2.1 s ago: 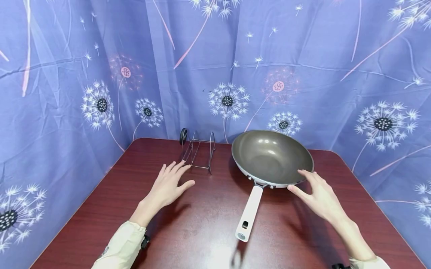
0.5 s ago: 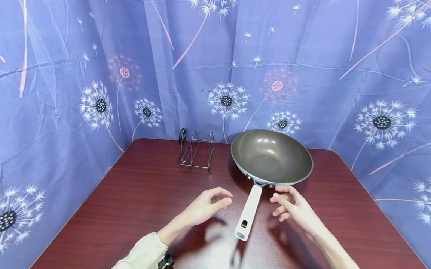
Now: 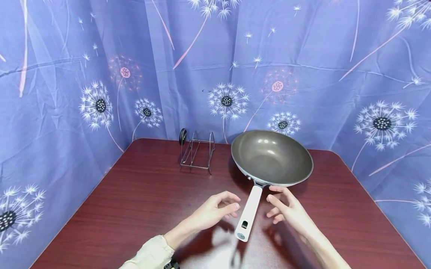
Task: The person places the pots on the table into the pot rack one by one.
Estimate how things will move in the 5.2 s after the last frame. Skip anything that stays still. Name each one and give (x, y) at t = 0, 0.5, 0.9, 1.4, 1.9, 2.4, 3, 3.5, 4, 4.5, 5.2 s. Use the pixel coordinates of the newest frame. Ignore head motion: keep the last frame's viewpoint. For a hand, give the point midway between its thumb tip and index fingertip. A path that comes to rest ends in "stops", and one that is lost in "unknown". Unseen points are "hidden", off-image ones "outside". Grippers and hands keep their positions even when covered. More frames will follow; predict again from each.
white wok with dark interior: (271, 161) (271, 161) (271, 161) (270, 161) (270, 161) (271, 162) (271, 162) (271, 162) (271, 162) (270, 152) (269, 131)
left hand: (242, 205) (248, 208) (249, 206) (253, 207) (258, 210) (253, 212) (249, 215) (248, 215) (249, 213) (249, 210) (247, 202)
right hand: (271, 192) (266, 190) (264, 190) (262, 191) (253, 189) (247, 188) (246, 189) (243, 192) (243, 192) (245, 187) (250, 173)

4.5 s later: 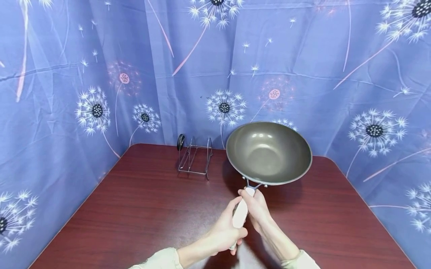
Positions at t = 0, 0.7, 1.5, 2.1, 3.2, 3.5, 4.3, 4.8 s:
white wok with dark interior: (267, 157) (266, 136) (262, 130) (264, 125) (270, 110) (264, 107) (261, 103) (253, 101)
left hand: (246, 215) (245, 206) (240, 202) (236, 199) (233, 196) (229, 195) (225, 189) (219, 188)
right hand: (242, 192) (247, 178) (244, 173) (241, 169) (236, 163) (232, 164) (228, 163) (223, 161)

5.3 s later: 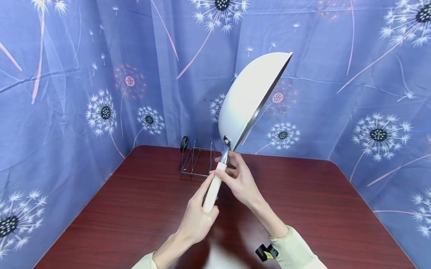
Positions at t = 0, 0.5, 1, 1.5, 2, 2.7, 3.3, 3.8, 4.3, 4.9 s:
white wok with dark interior: (249, 102) (239, 101) (234, 100) (228, 103) (223, 105) (217, 112) (214, 119) (211, 124) (212, 127) (212, 131)
left hand: (216, 191) (211, 190) (209, 190) (205, 193) (202, 193) (198, 195) (198, 198) (196, 200) (199, 198) (202, 197)
right hand: (220, 163) (212, 162) (210, 163) (206, 165) (202, 165) (198, 167) (198, 171) (197, 173) (198, 175) (200, 177)

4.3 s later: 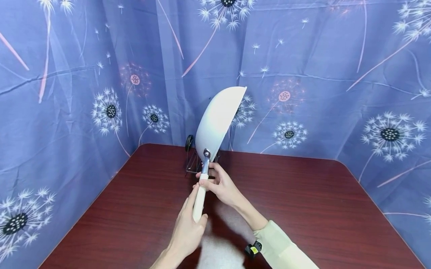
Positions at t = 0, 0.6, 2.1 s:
white wok with dark interior: (217, 126) (217, 130) (221, 139)
left hand: (204, 198) (207, 197) (225, 205)
right hand: (203, 174) (205, 177) (217, 182)

